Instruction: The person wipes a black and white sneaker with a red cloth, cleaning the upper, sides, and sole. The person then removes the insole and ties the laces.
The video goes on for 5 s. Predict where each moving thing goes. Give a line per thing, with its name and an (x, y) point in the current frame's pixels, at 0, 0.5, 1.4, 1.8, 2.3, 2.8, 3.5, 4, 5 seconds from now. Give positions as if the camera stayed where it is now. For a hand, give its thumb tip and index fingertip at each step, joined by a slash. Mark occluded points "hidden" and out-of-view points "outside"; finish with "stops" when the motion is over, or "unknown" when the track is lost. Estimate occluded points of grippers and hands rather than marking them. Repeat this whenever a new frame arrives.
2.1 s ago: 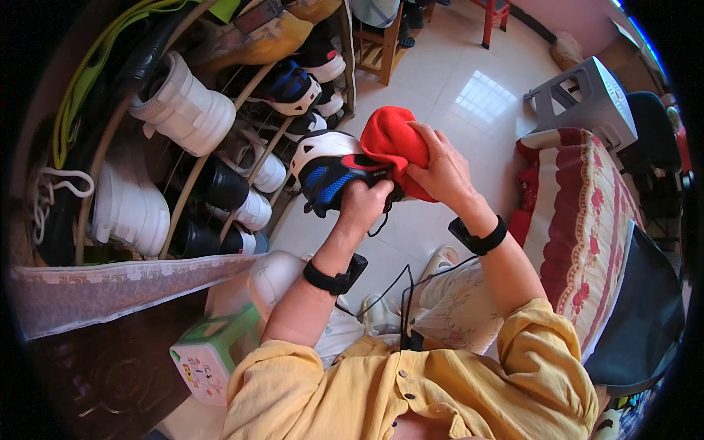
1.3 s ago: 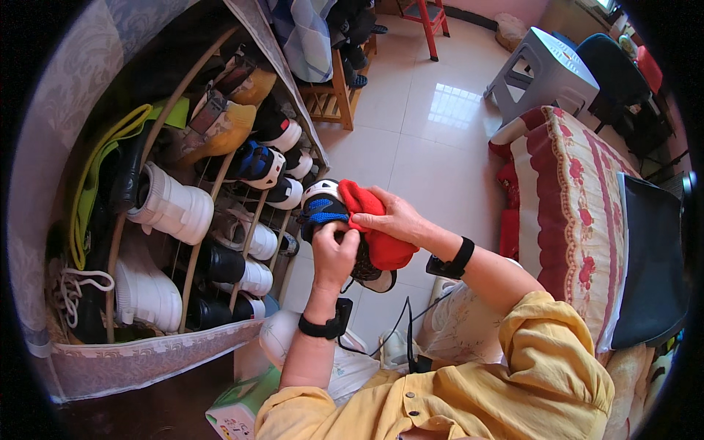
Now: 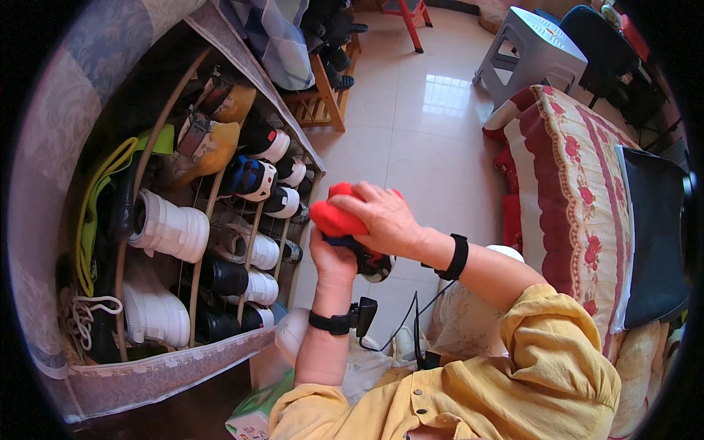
red cloth: (341, 214) (366, 216) (374, 221) (357, 229) (364, 225) (358, 229) (391, 244) (409, 234) (405, 220)
black and white sneaker with blue heel: (354, 244) (344, 230) (343, 227) (364, 257) (352, 224) (352, 250) (368, 252) (382, 254) (385, 246)
left hand: (315, 219)/(333, 204) (312, 218)/(329, 206) (320, 217)/(335, 205) (325, 221)/(342, 211) (330, 213)/(346, 203) (347, 219)/(362, 210) (354, 215)/(375, 217) (379, 223)/(385, 246) (340, 211)/(366, 233)
right hand: (357, 231)/(334, 201) (375, 233)/(359, 199) (381, 228)/(370, 201) (364, 245)/(349, 225) (373, 232)/(366, 200) (353, 242)/(353, 211) (382, 244)/(372, 216) (384, 218)/(375, 207) (388, 208)/(377, 198)

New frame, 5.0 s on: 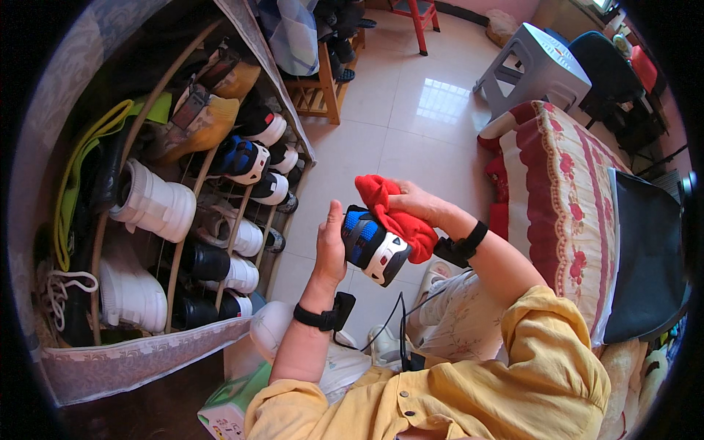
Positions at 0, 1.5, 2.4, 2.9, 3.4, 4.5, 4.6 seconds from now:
red cloth: (396, 218) (377, 216) (375, 172) (377, 173) (389, 206) (399, 202) (402, 199)
black and white sneaker with blue heel: (374, 242) (364, 215) (363, 231) (352, 221) (340, 208) (351, 183) (355, 178)
left hand: (333, 201)/(357, 226) (355, 205)/(368, 195) (357, 213)/(369, 204) (361, 214)/(367, 210) (368, 225)/(364, 213) (351, 216)/(358, 200) (343, 215)/(350, 197)
right hand: (381, 203)/(370, 192) (379, 217)/(373, 187) (378, 171)/(378, 146) (380, 173)/(383, 146) (383, 203)/(377, 176) (387, 148)/(384, 159) (391, 144)/(388, 154)

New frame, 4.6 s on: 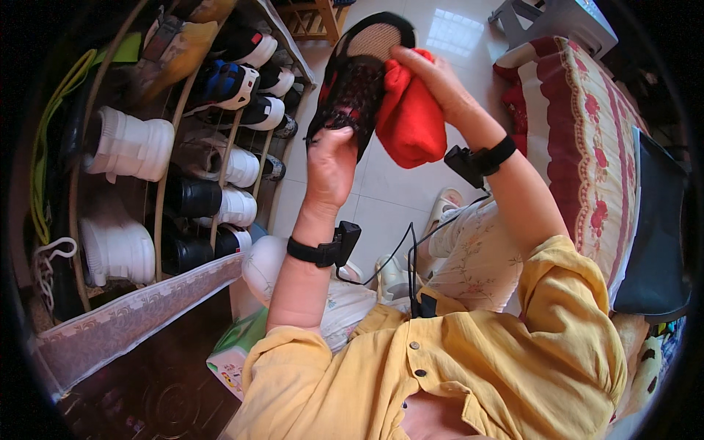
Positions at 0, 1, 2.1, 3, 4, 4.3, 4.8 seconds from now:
red cloth: (410, 112) (413, 118) (408, 122) (347, 133) (380, 72) (329, 117) (385, 208)
black and white sneaker with blue heel: (354, 88) (357, 90) (335, 109) (309, 129) (298, 134) (315, 148) (293, 138)
left hand: (341, 128)/(349, 109) (324, 118)/(335, 100) (325, 117)/(327, 106) (273, 146)/(295, 129) (266, 141)/(284, 118) (283, 138)/(296, 115) (253, 149)/(266, 130)
right hand: (396, 50)/(392, 64) (402, 52)/(396, 63) (384, 68)/(392, 72) (338, 121)/(334, 109) (364, 54)/(372, 45) (319, 113)/(329, 79) (371, 206)/(354, 192)

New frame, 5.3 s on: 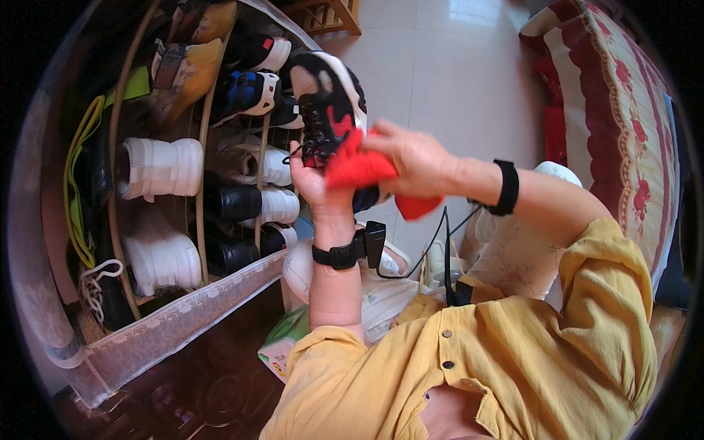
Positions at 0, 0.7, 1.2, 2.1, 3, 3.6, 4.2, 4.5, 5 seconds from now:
red cloth: (376, 170) (371, 151) (394, 133) (386, 132) (386, 83) (418, 153) (345, 181) (318, 173) (281, 127)
black and white sneaker with blue heel: (332, 121) (361, 119) (378, 154) (393, 155) (368, 123) (297, 164) (262, 141) (236, 153) (236, 153)
left hand: (295, 141)/(317, 118) (345, 145)/(357, 123) (389, 140)/(388, 129) (407, 165)/(404, 151) (343, 135)/(358, 123) (265, 193)/(279, 163) (214, 163)/(220, 142) (247, 155)/(236, 144) (255, 154)/(247, 139)
right hand: (383, 182)/(362, 153) (380, 155)/(360, 124) (389, 132)/(370, 103) (393, 135)/(363, 114) (382, 91)/(374, 62) (389, 147)/(392, 131) (311, 166)/(320, 171) (284, 163)/(289, 162) (267, 126)/(249, 93)

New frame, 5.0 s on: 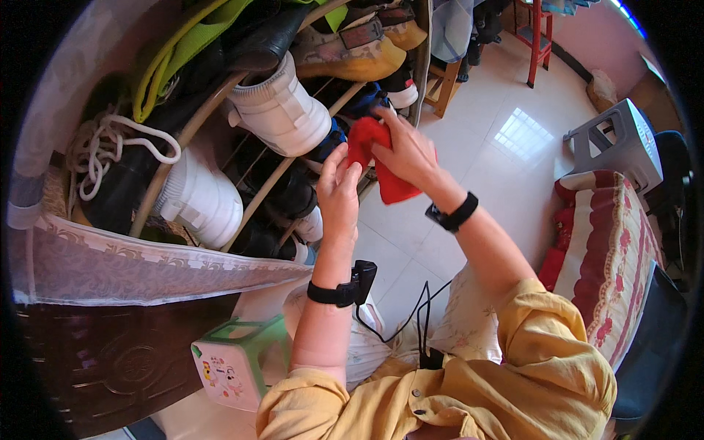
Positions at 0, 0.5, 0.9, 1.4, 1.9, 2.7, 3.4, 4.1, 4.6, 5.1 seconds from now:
red cloth: (380, 156) (397, 163) (452, 231) (508, 268) (474, 201) (512, 174) (487, 192) (483, 204) (498, 196) (504, 206)
black and white sneaker with blue heel: (366, 102) (370, 110) (408, 158) (440, 176) (464, 239) (477, 250) (441, 211) (445, 208) (461, 215) (474, 231)
left hand: (357, 163)/(349, 144) (365, 162)/(365, 151) (388, 169)/(418, 168) (432, 188)/(443, 180) (467, 242)/(455, 219) (459, 251)/(467, 235) (417, 209)/(452, 211) (461, 232)/(470, 212) (434, 204)/(455, 204) (454, 208)/(460, 203)
right hand: (370, 147)/(373, 109) (384, 138)/(394, 117) (457, 208)/(459, 185) (518, 248)/(502, 215) (480, 218)/(479, 197) (514, 171)/(517, 151) (482, 198)/(483, 176) (482, 208)/(485, 189) (489, 222)/(503, 180) (501, 219)/(506, 197)

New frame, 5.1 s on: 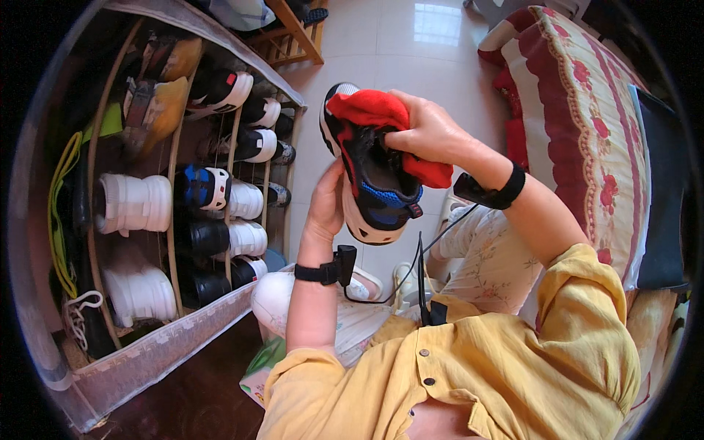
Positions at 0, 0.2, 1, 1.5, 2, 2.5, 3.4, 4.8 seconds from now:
red cloth: (383, 123) (376, 123) (369, 101) (334, 184) (321, 168) (378, 100) (345, 61) (407, 146)
black and white sneaker with blue heel: (370, 167) (373, 158) (359, 149) (337, 143) (337, 146) (336, 162) (351, 131) (390, 153)
left hand: (335, 158)/(346, 147) (356, 170)/(357, 160) (318, 147)/(337, 134) (296, 154)/(321, 137) (292, 156)/(312, 136) (299, 118)/(320, 110) (316, 79)/(338, 70) (359, 131)/(385, 119)
right hand: (384, 140)/(382, 112) (385, 135)/(383, 106) (378, 101)/(376, 71) (355, 193)/(339, 167) (336, 183)/(331, 160) (341, 129)/(335, 99) (345, 61)/(351, 38) (411, 157)/(412, 126)

